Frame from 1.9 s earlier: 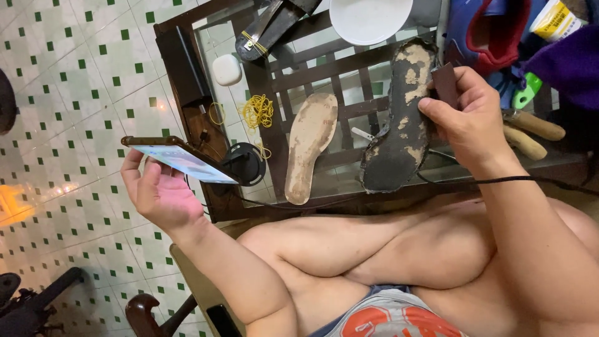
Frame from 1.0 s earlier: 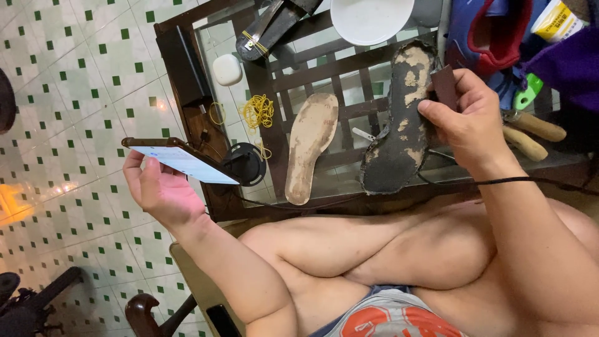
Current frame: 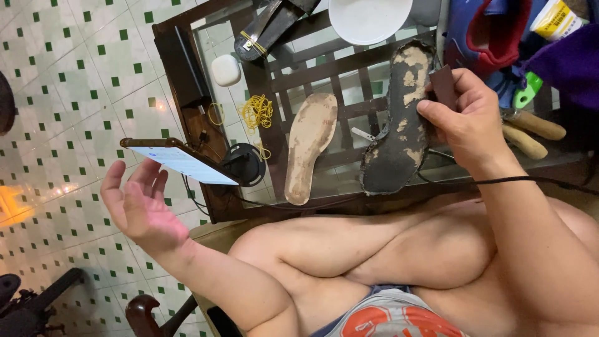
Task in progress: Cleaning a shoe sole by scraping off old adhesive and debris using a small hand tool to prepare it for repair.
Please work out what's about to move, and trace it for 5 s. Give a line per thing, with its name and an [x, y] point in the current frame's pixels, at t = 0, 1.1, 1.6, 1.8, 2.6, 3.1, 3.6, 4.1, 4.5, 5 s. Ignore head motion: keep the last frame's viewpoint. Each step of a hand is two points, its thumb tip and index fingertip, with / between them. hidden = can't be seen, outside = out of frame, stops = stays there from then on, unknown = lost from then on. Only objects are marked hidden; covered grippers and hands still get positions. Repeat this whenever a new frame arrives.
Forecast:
black worn shoe sole with tan patches: [402, 118] [400, 122] [401, 122] [401, 122] [400, 122] [383, 142] [366, 156] [365, 160] [364, 163] [351, 151]
dark red sandpaper piece: [444, 88] [440, 92] [440, 90] [440, 91] [440, 93] [418, 107] [416, 101] [359, 170] [369, 163] [377, 149]
left hand: [130, 188]/[120, 163] [210, 198]/[181, 171] [215, 192]/[193, 166] [215, 191]/[195, 171] [94, 224]/[58, 222] [368, 165]/[353, 120] [331, 135]/[394, 151] [325, 142]/[366, 149] [336, 146]/[381, 147] [331, 137]/[364, 134]
right hand: [426, 106]/[432, 89] [423, 109]/[429, 91] [424, 109]/[431, 91] [423, 110]/[430, 90] [422, 111]/[429, 94] [396, 125]/[405, 110] [428, 102]/[412, 111] [378, 214]/[356, 173] [386, 200]/[368, 158] [359, 200]/[352, 196]

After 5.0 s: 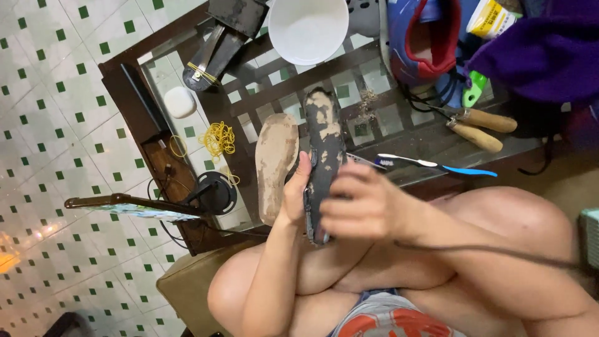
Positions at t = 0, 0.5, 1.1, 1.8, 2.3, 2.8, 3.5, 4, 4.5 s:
black worn shoe sole with tan patches: [323, 164] [335, 164] [332, 169] [330, 174] [333, 176] [328, 175] [317, 191] [313, 197] [317, 198]
dark red sandpaper piece: [335, 175] [342, 159] [343, 170] [347, 158] hidden hidden hidden hidden [357, 146]
left hand: [301, 153]/[333, 144] [312, 158]/[342, 142] [313, 162]/[350, 174] [312, 169]/[346, 164] [320, 167]/[351, 156] [315, 168]/[341, 147] [314, 165]/[338, 143] [313, 171]/[338, 154] [317, 169]/[345, 156]
right hand: [321, 232]/[319, 223] [339, 146]/[341, 146] [340, 229]/[330, 186] [334, 223]/[329, 191] [341, 155]/[349, 140] [338, 177]/[340, 173] [335, 176]/[347, 152] [325, 214]/[332, 184] [350, 138]/[357, 129]

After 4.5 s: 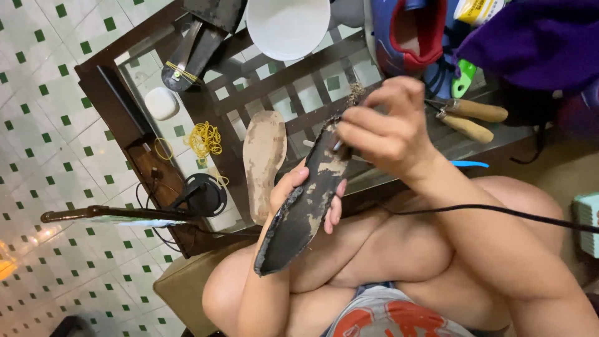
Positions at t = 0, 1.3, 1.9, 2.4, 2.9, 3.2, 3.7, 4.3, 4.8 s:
black worn shoe sole with tan patches: [305, 198] [306, 204] [330, 213] [331, 205] [347, 194] [346, 193] [347, 190] [343, 192] [335, 200]
dark red sandpaper piece: [341, 146] [350, 112] [379, 107] stops
left hand: [304, 170]/[333, 154] [301, 180]/[332, 156] [332, 179]/[336, 181] [308, 168]/[319, 190] [180, 210]/[108, 253] [187, 213]/[124, 234] [185, 222]/[106, 260] [329, 170]/[325, 172] [310, 167]/[316, 175]
right hand: [331, 140]/[340, 128] [379, 100]/[359, 109] [331, 155]/[328, 141] [330, 148]/[331, 164] [346, 141]/[343, 153] [348, 138]/[346, 149] [349, 136]/[347, 148] [340, 144]/[342, 159] [338, 143]/[340, 161]

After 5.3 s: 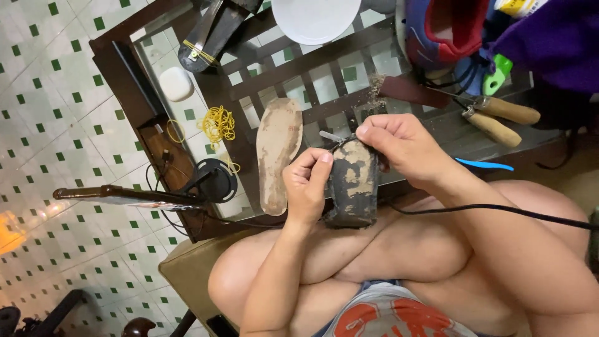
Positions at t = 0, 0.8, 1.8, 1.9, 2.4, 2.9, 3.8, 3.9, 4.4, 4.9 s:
black worn shoe sole with tan patches: [354, 183] [350, 189] [348, 190] [344, 185] [350, 185] [350, 178] [353, 169] [352, 169] [345, 166] [346, 164]
scraping tool with pale wooden handle: [492, 128] [492, 128] [492, 128] [489, 127] [474, 122] [460, 117] [391, 148] [383, 149] [356, 163] [357, 168]
left hand: [328, 154]/[336, 167] [328, 164]/[332, 138] [331, 174]/[318, 138] [324, 175]/[313, 138] [332, 177]/[322, 141] [333, 177]/[321, 142] [338, 173]/[324, 139] [337, 172]/[323, 139] [338, 163]/[317, 136] [337, 163]/[315, 136]
right hand: [361, 129]/[367, 153] [355, 129]/[362, 156] [401, 96]/[409, 108] [446, 95]/[460, 100] [468, 108]/[478, 99] [476, 100]/[488, 98] [399, 150]/[406, 150] [388, 163]/[392, 164] [360, 167]/[376, 185] [360, 166]/[374, 193]

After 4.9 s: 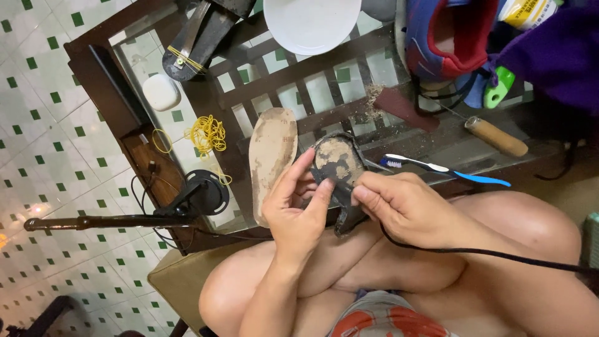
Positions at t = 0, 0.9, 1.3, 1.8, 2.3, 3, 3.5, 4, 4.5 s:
scraping tool with pale wooden handle: [354, 189] [351, 178] [351, 174] [352, 176] [351, 176] [352, 177] [350, 180] [357, 173] [352, 174]
right hand: [357, 187]/[371, 214] [354, 183]/[362, 190] [358, 182]/[360, 187] [357, 181]/[364, 189] [356, 182]/[365, 191] [359, 183]/[362, 188] [357, 187]/[357, 189] [366, 180]/[359, 180] [360, 177]/[362, 187]

